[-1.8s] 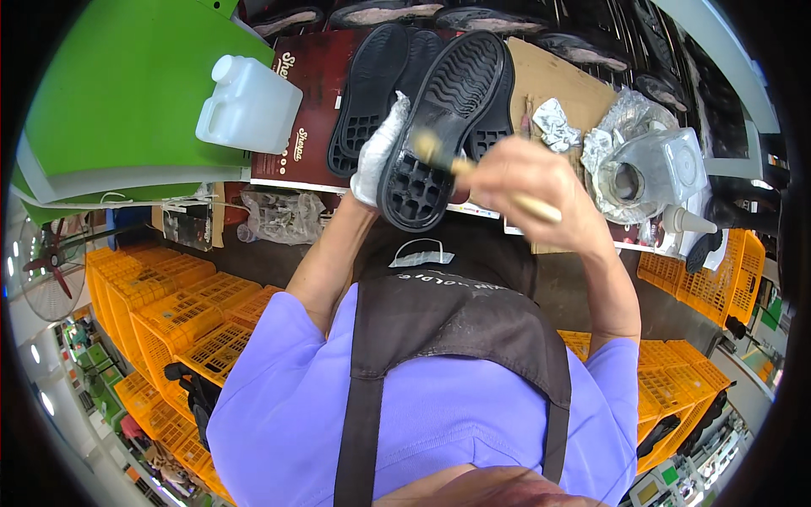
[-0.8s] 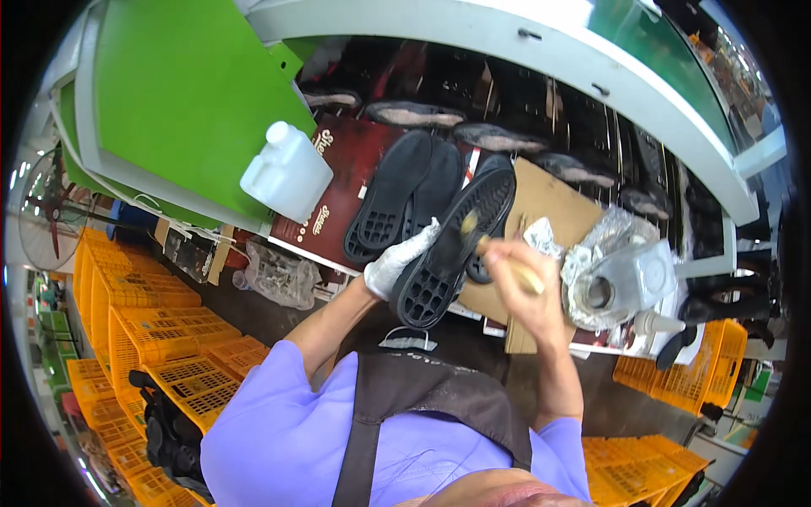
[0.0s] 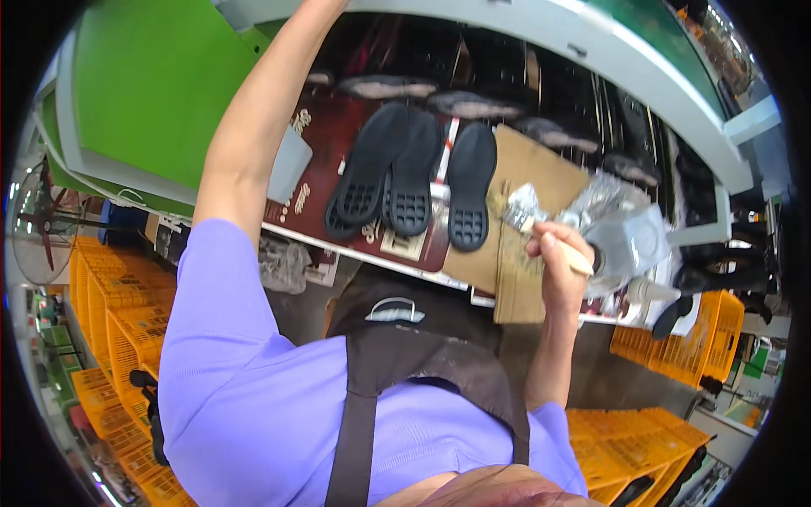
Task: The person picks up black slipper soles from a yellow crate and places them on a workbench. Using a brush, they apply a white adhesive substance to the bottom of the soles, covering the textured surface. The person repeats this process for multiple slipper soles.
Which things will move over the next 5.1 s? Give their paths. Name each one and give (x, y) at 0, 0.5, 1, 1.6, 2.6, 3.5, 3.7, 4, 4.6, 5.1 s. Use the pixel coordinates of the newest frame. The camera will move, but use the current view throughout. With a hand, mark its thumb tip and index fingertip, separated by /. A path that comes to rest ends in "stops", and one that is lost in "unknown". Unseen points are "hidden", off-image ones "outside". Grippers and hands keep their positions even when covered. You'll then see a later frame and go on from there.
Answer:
wooden-handled glue brush: (541, 233) (562, 248) (587, 265) (622, 280) (609, 289) (606, 299) (613, 286) (601, 278) (484, 249) (543, 235)
black slipper sole: (470, 185) (470, 185) (465, 156) (464, 165) (496, 231) (464, 209) (449, 197) (436, 199) (446, 219) (442, 216)
left hand: outside (479, 262)/(479, 200) (444, 201)/(440, 161) (437, 189)/(447, 175) (490, 257)/(508, 242) (469, 238)/(479, 199) (474, 240)/(475, 186) (485, 232)/(476, 178) (480, 242)/(472, 186) (495, 246)/(495, 198)
right hand: (546, 235)/(538, 225) (567, 250)/(560, 243) (589, 263)/(583, 256) (623, 272)/(618, 269) (611, 279)/(605, 281) (600, 304)/(599, 293) (614, 285)/(610, 281) (614, 281)/(607, 274) (482, 250)/(479, 241) (548, 233)/(541, 228)

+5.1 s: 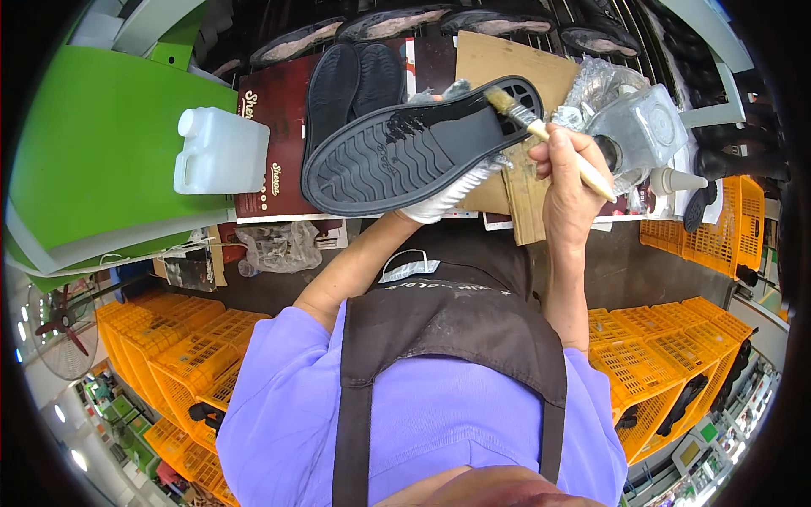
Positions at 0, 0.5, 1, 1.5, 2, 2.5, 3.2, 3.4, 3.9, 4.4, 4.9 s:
wooden-handled glue brush: (549, 139) (474, 167) (436, 182) (484, 123) (491, 103) (475, 136) (458, 180) (454, 180) (435, 181) (457, 193) (531, 170)
black slipper sole: (421, 146) (431, 152) (445, 149) (468, 170) (455, 165) (431, 151) (403, 129) (411, 136) (417, 174) (437, 199) (425, 178)
left hand: (497, 164)/(481, 108) (458, 145)/(463, 116) (482, 181)/(476, 178) (488, 240)/(503, 208) (446, 189)/(467, 164) (378, 132)/(454, 141) (354, 104)/(422, 100) (365, 99)/(424, 96) (415, 171)/(441, 155) (414, 174)/(441, 176) (402, 129)/(449, 171)
right hand: (554, 135)/(545, 131) (473, 159)/(463, 157) (431, 178)/(424, 173) (475, 117)/(467, 116) (480, 91)/(471, 97) (463, 129)/(456, 134) (444, 174)/(441, 176) (441, 175)/(439, 179) (439, 190)/(428, 182) (475, 206)/(459, 198) (543, 195)/(528, 183)

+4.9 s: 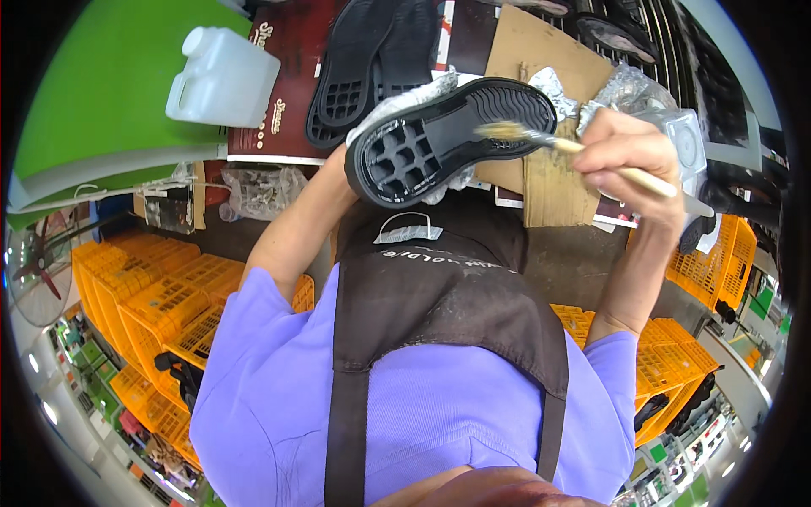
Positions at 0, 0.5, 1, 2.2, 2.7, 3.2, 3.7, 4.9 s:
wooden-handled glue brush: (574, 151) (579, 125) (554, 126) (553, 87) (493, 133) (539, 43) (539, 69) (583, 115)
black slipper sole: (450, 137) (450, 150) (459, 138) (455, 118) (449, 95) (442, 108) (448, 115) hidden
left hand: (434, 82)/(477, 135) (436, 94)/(479, 129) (442, 123)/(457, 117) (416, 90)/(462, 101) (429, 98)/(452, 75) (404, 92)/(454, 98) (407, 88)/(458, 102) unknown
right hand: (581, 180)/(570, 164) (577, 140)/(568, 125) (546, 110)/(537, 120) (532, 99)/(529, 85) (475, 121)/(476, 141) (514, 51)/(511, 35) (531, 88)/(520, 67) (592, 128)/(581, 114)

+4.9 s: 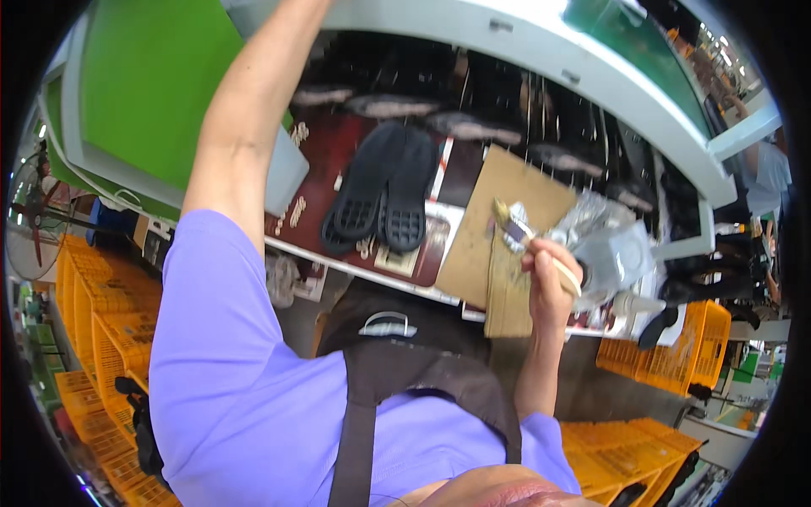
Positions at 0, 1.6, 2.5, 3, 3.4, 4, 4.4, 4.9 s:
wooden-handled glue brush: (536, 246) (586, 309) (590, 310) (507, 266) (540, 259) (506, 258) (472, 258) (487, 252)
black slipper sole: (367, 180) (454, 197) (462, 218) (467, 235) (455, 231) (456, 233) (460, 238) (466, 253)
left hand: outside (419, 177)/(470, 194) (508, 258)/(507, 201) (490, 257)/(493, 206) (496, 265)/(499, 215) (493, 262)/(487, 208) (470, 229)/(484, 236) (483, 290)/(473, 279)
right hand: (541, 256)/(535, 245) (586, 298)/(583, 298) (605, 316)/(597, 304) (509, 267)/(503, 255) (550, 256)/(541, 248) (511, 256)/(503, 247) (474, 253)/(462, 248) (491, 249)/(481, 242)

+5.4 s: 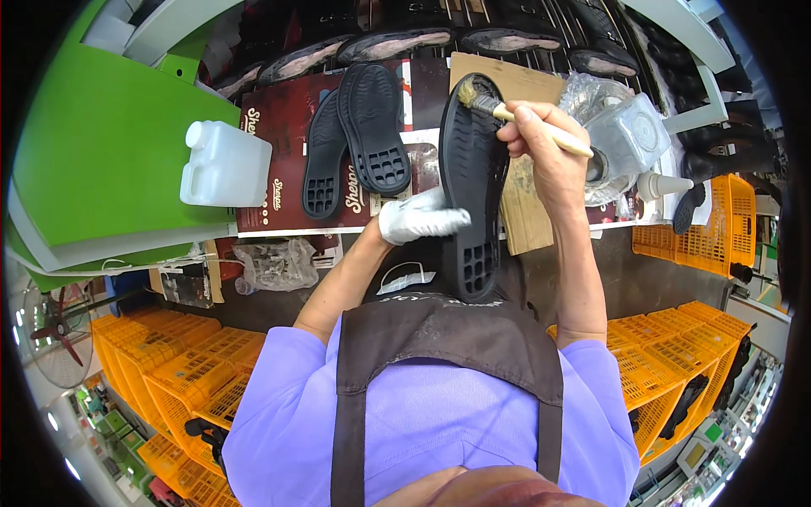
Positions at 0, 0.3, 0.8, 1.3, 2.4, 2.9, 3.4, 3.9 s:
wooden-handled glue brush: (523, 120) (512, 132) (473, 178) (466, 200) (486, 196) (478, 203) (531, 143) (488, 184)
black slipper sole: (471, 185) (454, 177) (431, 154) (426, 150) (434, 202) (430, 188) (423, 199) (413, 160)
left hand: (465, 220)/(484, 198) (413, 158)/(471, 175) (391, 125)/(441, 132) (390, 115)/(438, 121) (412, 176)/(437, 181) (408, 144)/(448, 170) (402, 160)/(439, 160) (397, 147)/(410, 124)
right hand: (521, 111)/(507, 111) (509, 123)/(496, 122) (466, 173)/(457, 169) (461, 197)/(450, 191) (501, 212)/(483, 204) (497, 223)/(480, 213) (519, 149)/(518, 140) (471, 186)/(470, 183)

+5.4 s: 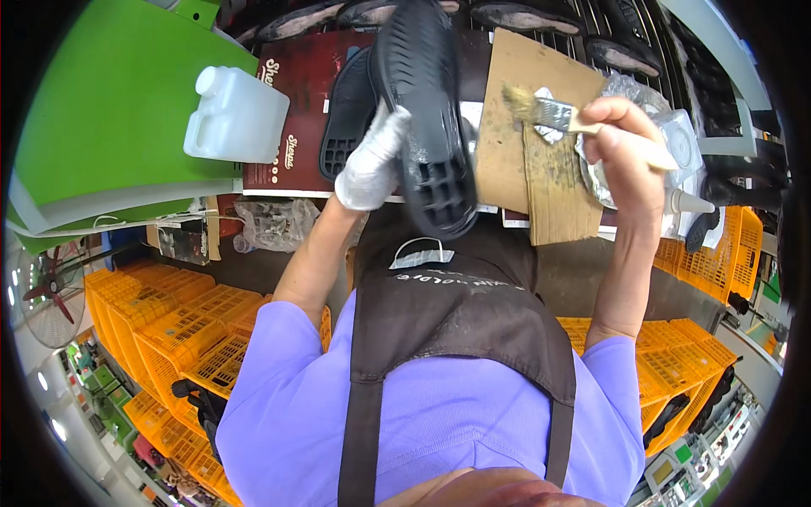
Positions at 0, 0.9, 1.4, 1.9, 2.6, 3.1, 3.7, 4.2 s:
wooden-handled glue brush: (588, 127) (488, 212) (504, 175) (634, 149) (606, 168) (613, 178) (670, 202) (635, 185)
black slipper sole: (426, 117) (443, 136) (446, 135) outside hidden hidden hidden hidden
black slipper sole: (378, 86) (378, 86) (378, 86) (378, 86) (378, 86) (408, 68) (455, 80) (514, 140)
left hand: (409, 118)/(446, 100) (404, 123)/(449, 123) (405, 125)/(455, 124) unknown
right hand: (602, 135)/(581, 123) (484, 215)/(476, 206) (506, 185)/(499, 169) (647, 162)/(635, 142) (614, 174)/(605, 163) (616, 178)/(607, 169) (673, 193)/(666, 189) (631, 172)/(630, 175)

